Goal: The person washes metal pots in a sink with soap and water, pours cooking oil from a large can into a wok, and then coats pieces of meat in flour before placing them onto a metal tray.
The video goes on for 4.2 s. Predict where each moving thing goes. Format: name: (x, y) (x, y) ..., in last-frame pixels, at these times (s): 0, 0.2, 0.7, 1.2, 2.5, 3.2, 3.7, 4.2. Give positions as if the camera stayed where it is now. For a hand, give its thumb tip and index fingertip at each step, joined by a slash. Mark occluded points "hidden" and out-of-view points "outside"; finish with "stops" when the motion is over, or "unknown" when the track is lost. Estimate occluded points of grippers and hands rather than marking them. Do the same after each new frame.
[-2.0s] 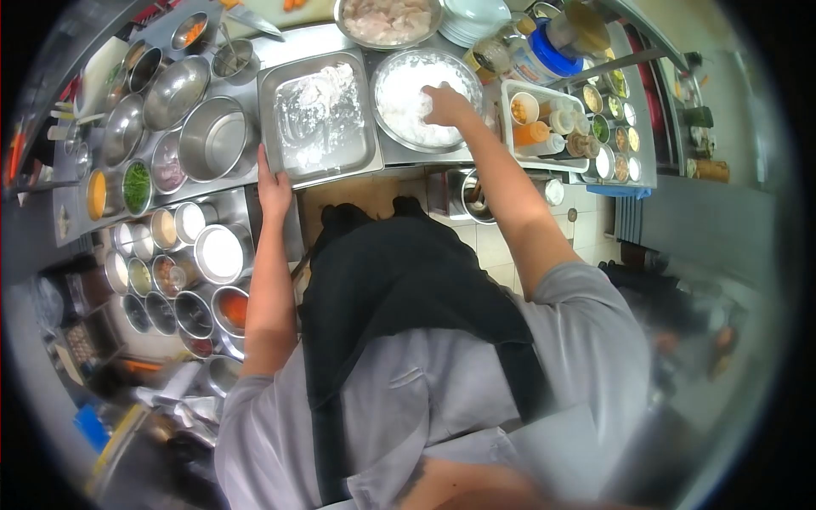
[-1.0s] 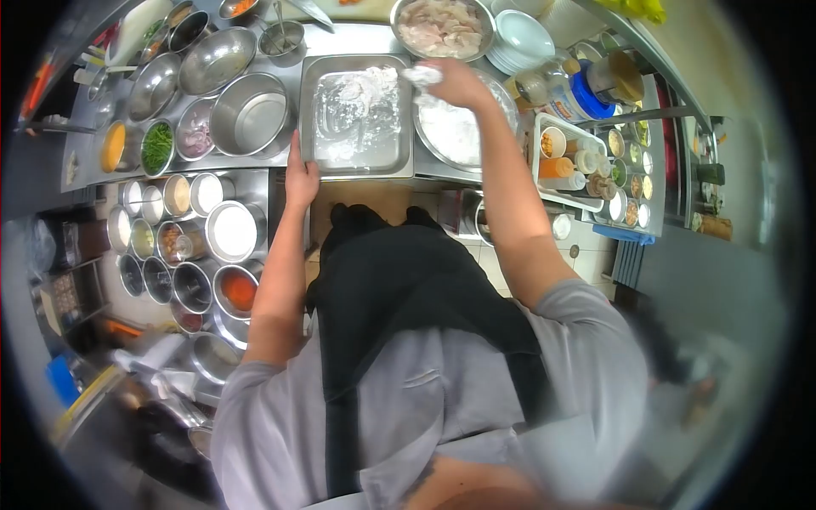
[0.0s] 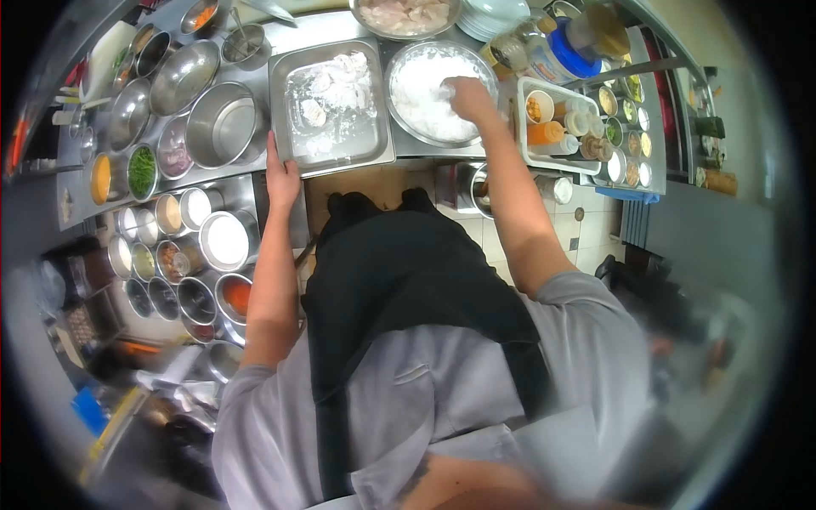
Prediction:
flour-coated meat piece: (447, 89) (448, 80) (470, 75) (454, 77) (326, 78) (320, 88) stops
flour-coated meat piece: hidden hidden hidden hidden hidden (437, 75) (452, 72) (453, 69)
right hand: (455, 98)/(442, 84) (462, 88)/(445, 77) (469, 87)/(468, 69) (452, 86)/(455, 72) (333, 88)/(325, 69) (444, 83)/(432, 71) (459, 79)/(443, 70) (451, 79)/(446, 70)

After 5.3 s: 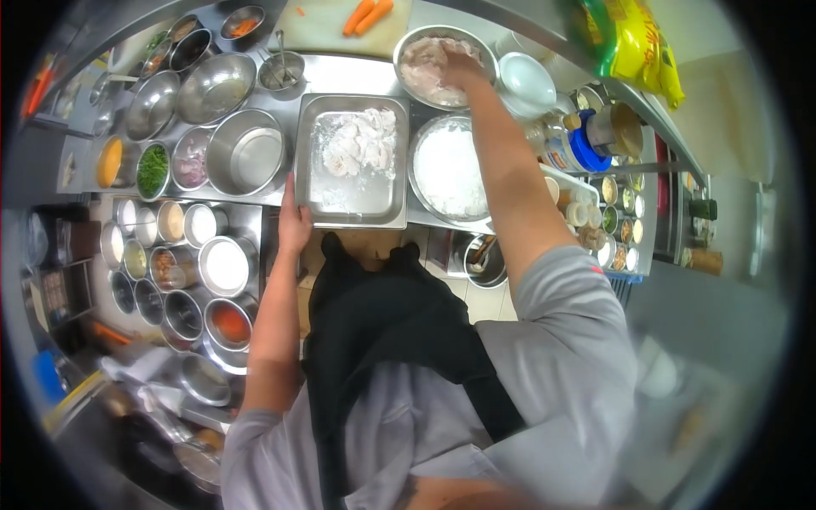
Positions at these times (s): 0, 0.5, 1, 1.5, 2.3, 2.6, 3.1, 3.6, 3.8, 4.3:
handful of raw meat slices: (449, 76) (436, 74) (453, 72) (477, 61) (459, 168) (452, 171) (454, 165) (455, 168) (454, 163) (444, 159)
right hand: (443, 82)/(441, 43) (426, 77)/(443, 54) (444, 70)/(455, 62) (471, 56)/(468, 50) (471, 172)/(468, 151) (455, 181)/(451, 157) (466, 168)/(464, 142) (465, 178)/(471, 162) (477, 165)/(472, 150) (450, 167)/(455, 139)

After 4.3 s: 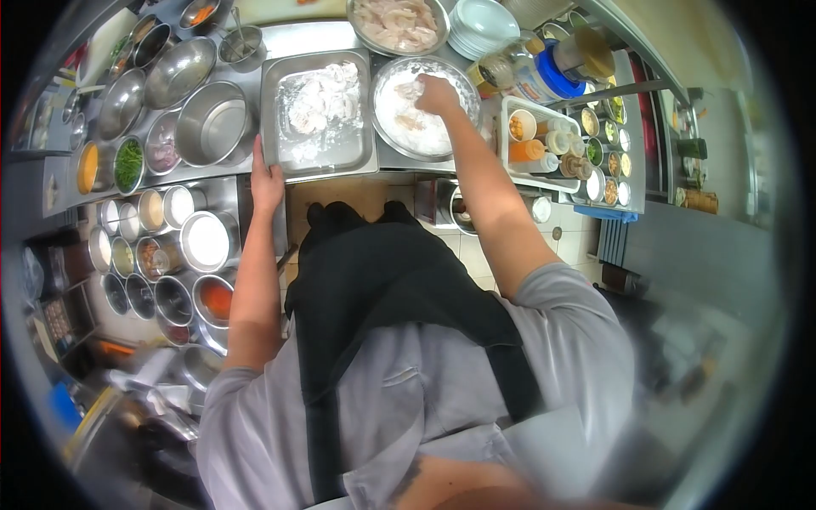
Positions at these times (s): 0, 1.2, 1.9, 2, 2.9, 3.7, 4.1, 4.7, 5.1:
right hand: (417, 108)/(419, 80) (406, 103)/(403, 83) (426, 96)/(418, 81) (427, 99)/(420, 83) (431, 102)/(432, 88) (420, 121)/(416, 92) (420, 120)/(415, 91) (415, 113)/(409, 86) (426, 113)/(427, 95)

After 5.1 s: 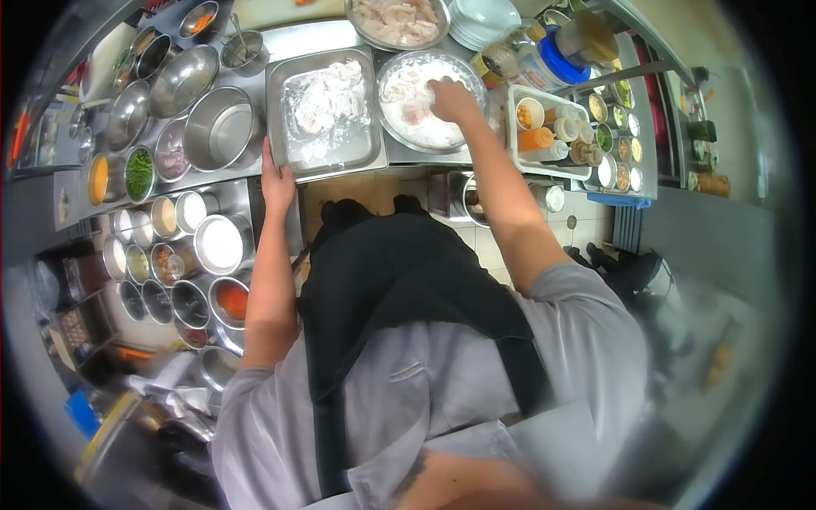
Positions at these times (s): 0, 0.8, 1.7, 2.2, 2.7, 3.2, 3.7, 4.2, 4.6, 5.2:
handful of raw meat slices: (411, 103) (419, 105) (407, 97) (419, 86) (413, 84) (410, 90) (398, 101) (420, 84) (426, 81) (435, 79)
right hand: (432, 106)/(432, 88) (433, 108)/(431, 100) (414, 103)/(406, 86) (430, 86)/(424, 72) (417, 94)/(420, 71) (419, 90)/(413, 73) (402, 106)/(391, 92) (422, 84)/(421, 63) (442, 82)/(429, 63) (449, 86)/(429, 71)

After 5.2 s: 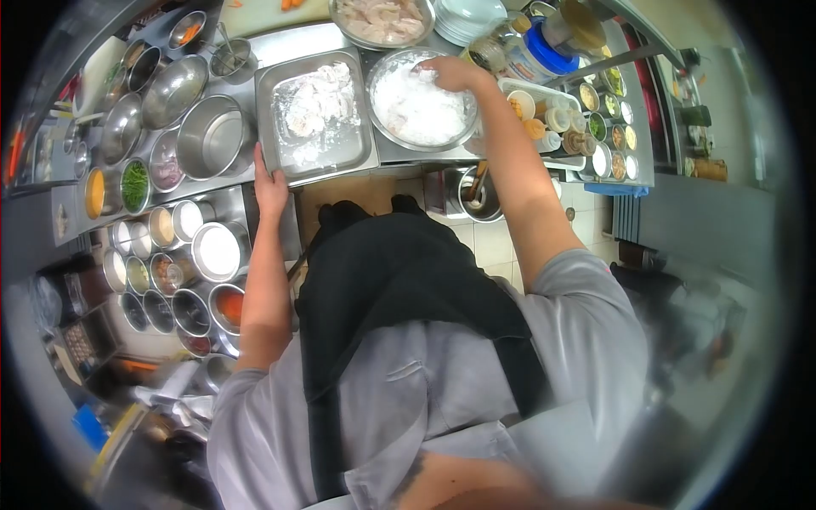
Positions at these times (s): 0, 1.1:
handful of raw meat slices: (422, 76) (361, 73)
right hand: (437, 82)/(416, 68) (371, 77)/(361, 62)

